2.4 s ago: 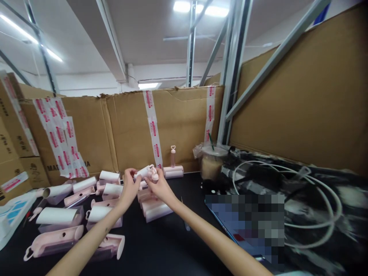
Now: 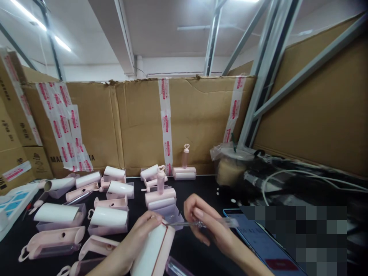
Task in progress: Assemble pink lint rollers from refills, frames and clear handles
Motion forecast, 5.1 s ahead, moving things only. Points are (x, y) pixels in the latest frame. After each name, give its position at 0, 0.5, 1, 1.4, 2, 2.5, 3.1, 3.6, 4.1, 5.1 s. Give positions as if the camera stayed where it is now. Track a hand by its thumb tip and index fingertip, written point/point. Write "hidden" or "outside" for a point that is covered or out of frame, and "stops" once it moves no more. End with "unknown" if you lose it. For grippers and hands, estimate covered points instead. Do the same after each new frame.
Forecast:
clear-handled screwdriver: (206, 223) (197, 254) (191, 266) (200, 269) (228, 242) (262, 222) (222, 210) (214, 220) (204, 217) (209, 216)
pink roller frame: (164, 250) (160, 251) (159, 257) (173, 257) (213, 238) (239, 210) (198, 246) stops
clear handle with pink heart loop: (179, 268) (179, 261) (180, 275) (214, 269) (267, 260) (315, 252) (231, 241) stops
white refill roll: (150, 250) (146, 251) (146, 257) (160, 254) (199, 235) (137, 206) (147, 223) (148, 204) (145, 204) (149, 209)
left hand: (162, 214)/(163, 221) (158, 212)/(159, 214) (158, 216)/(158, 218) (172, 214)/(166, 219) (198, 195)/(196, 199) (129, 176)/(136, 175) (160, 191)/(160, 190) (159, 195)/(156, 180) (135, 198)/(137, 195) (139, 203)/(139, 202)
right hand: (199, 205)/(191, 220) (183, 239)/(184, 250) (170, 247)/(175, 251) (184, 245)/(183, 253) (216, 223)/(219, 228) (241, 198)/(240, 201) (196, 197)/(196, 209) (187, 203)/(187, 221) (181, 201)/(180, 215) (185, 198)/(183, 213)

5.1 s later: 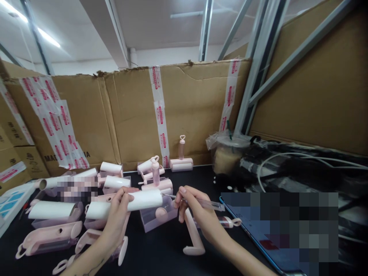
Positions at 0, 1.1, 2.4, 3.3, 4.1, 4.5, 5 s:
clear-handled screwdriver: (202, 202) (194, 205) (189, 206) (188, 207) (215, 227) (233, 230) (224, 247)
pink roller frame: (193, 232) (193, 232) (193, 232) (193, 232) (189, 232) (199, 216) (212, 266)
clear handle with pink heart loop: (223, 223) (223, 223) (223, 223) (223, 223) (206, 227) (188, 233) (152, 244)
translucent purple roller cover: (159, 215) (159, 215) (159, 215) (159, 215) (154, 211) (160, 213) (151, 213)
left hand: (133, 195)/(133, 195) (133, 196)/(134, 194) (129, 194)/(129, 193) (131, 193)/(132, 190) (143, 212)/(150, 194) (170, 238)/(167, 216) (184, 244)/(181, 236)
right hand: (179, 187)/(177, 202) (174, 191)/(175, 207) (176, 190)/(168, 186) (170, 201)/(167, 191) (202, 239)/(191, 219) (201, 224)/(193, 213) (193, 247)/(194, 229)

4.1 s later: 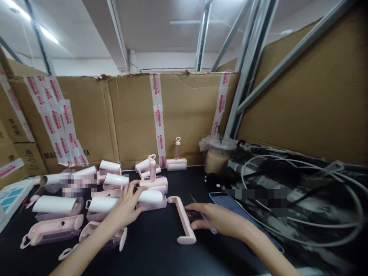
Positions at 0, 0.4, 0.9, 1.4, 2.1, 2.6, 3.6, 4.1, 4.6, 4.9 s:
clear-handled screwdriver: (205, 217) (218, 215) (210, 226) (192, 230) (198, 207) (201, 209) (192, 218) (176, 205) (182, 203) (186, 201)
pink roller frame: (183, 220) (192, 203) (200, 236) (189, 236) (189, 213) (191, 214) (186, 215) (167, 189) (174, 188) (179, 187)
clear handle with pink heart loop: (197, 215) (183, 218) (155, 222) (147, 223) (154, 199) (155, 197) (148, 198) (143, 198) (154, 237) (172, 240)
left hand: (142, 206)/(148, 189) (167, 225)/(164, 207) (178, 228)/(176, 222) (163, 225)/(163, 220) (168, 194)/(165, 195) (170, 201)/(165, 203) (161, 201)/(158, 202) (155, 208)/(158, 208) (172, 219)/(161, 227) (172, 250)/(177, 236)
right hand: (193, 227)/(184, 211) (193, 212)/(186, 203) (186, 226)/(187, 214) (174, 224)/(184, 228) (171, 189)/(179, 189) (174, 196)/(189, 201) (168, 207)/(177, 204) (159, 200)/(163, 199) unknown

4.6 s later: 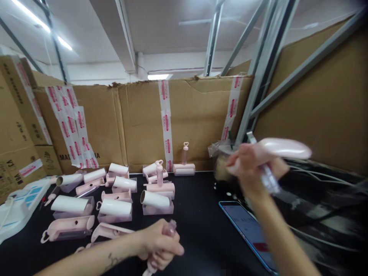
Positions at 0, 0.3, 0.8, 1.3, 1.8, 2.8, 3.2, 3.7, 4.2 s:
clear-handled screwdriver: (190, 210) (194, 209) (182, 200) (212, 144) (212, 158) (211, 179) (200, 209) (190, 199) (183, 231)
pink roller frame: (182, 196) (187, 195) (161, 220) (158, 208) (160, 208) (165, 190) stops
clear handle with pink heart loop: (163, 244) (180, 249) (170, 244) (173, 215) (168, 219) (169, 196) stops
white refill roll: (155, 200) (155, 200) (155, 200) (154, 191) (155, 193) (158, 179) stops
translucent purple roller cover: (158, 209) (158, 209) (158, 209) (151, 202) (152, 203) (157, 187) stops
pink roller frame: (160, 187) (160, 187) (160, 187) (160, 187) (159, 183) (202, 193) (184, 214) (169, 229) (163, 229)
clear handle with pink heart loop: (160, 174) (160, 174) (160, 174) (200, 137) (162, 167) (204, 176) (188, 198) (176, 192) (161, 212)
white refill roll: (164, 194) (164, 194) (164, 194) (164, 194) (163, 189) (201, 202) (186, 226) (169, 241) (162, 240)
translucent purple roller cover: (170, 196) (170, 196) (170, 196) (170, 196) (166, 191) (201, 203) (186, 228) (171, 244) (170, 242)
left hand: (179, 225)/(168, 232) (179, 256)/(184, 243) (186, 247)/(189, 239) (177, 223)/(179, 206) (177, 223)/(179, 209) (168, 202)/(175, 189) (168, 243)/(169, 191) (160, 252)/(164, 221) (161, 249)/(158, 213)

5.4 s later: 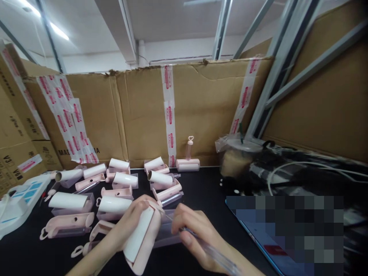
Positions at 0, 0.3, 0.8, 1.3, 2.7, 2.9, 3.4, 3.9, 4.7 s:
clear-handled screwdriver: (206, 247) (207, 250) (202, 251) (204, 214) (227, 215) (231, 238) (226, 270) (224, 268) (234, 275)
pink roller frame: (149, 240) (156, 243) (165, 224) (179, 210) (182, 203) stops
white refill roll: (138, 234) (145, 237) (155, 221) (165, 207) (154, 215) (153, 231) (151, 242) (158, 224) (153, 217)
translucent purple roller cover: (168, 235) (168, 235) (168, 235) (168, 235) (168, 235) (168, 235) (168, 235) (176, 251) (165, 239)
round pink end cap: hidden hidden hidden hidden hidden hidden (161, 214) (163, 214) (173, 237)
left hand: (148, 200)/(157, 206) (157, 202)/(162, 209) (170, 194)/(163, 197) (168, 172)/(170, 176) (171, 200)/(168, 197) (169, 203)/(168, 206) (169, 211)/(166, 214) (179, 230)/(163, 207) (144, 206)/(141, 194)
right hand: (186, 232)/(177, 231) (182, 226)/(179, 238) (177, 215)/(177, 224) (178, 198)/(193, 196) (213, 196)/(194, 190) (204, 220)/(197, 233) (198, 244)/(182, 249) (192, 260)/(192, 239) (201, 235)/(188, 251)

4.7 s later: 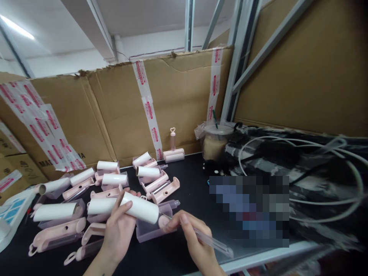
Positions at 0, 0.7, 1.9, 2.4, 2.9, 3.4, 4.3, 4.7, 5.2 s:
clear-handled screwdriver: (206, 239) (208, 240) (177, 220) (190, 197) (185, 214) (166, 237) (169, 230) (164, 235) (163, 246)
white refill roll: (139, 208) (142, 211) (135, 201) (134, 211) (131, 220) (136, 212) (131, 207) (135, 214) (136, 210)
round pink end cap: (158, 215) (162, 217) (157, 201) (141, 188) (138, 199) (141, 208) (137, 202) (140, 209) (144, 203)
left hand: (129, 200)/(126, 189) (130, 206)/(128, 194) (122, 196)/(126, 185) (146, 198)/(146, 190) (140, 197)/(142, 201) (144, 204)/(143, 210) (137, 202)/(139, 194) (142, 210)/(143, 199) (144, 204)/(142, 204)
right hand: (179, 213)/(170, 230) (183, 216)/(176, 235) (157, 216)/(158, 198) (169, 185)/(160, 178) (166, 204)/(165, 219) (169, 242)/(156, 248) (178, 237)/(164, 250) (170, 235)/(159, 256) (162, 244)/(155, 256)

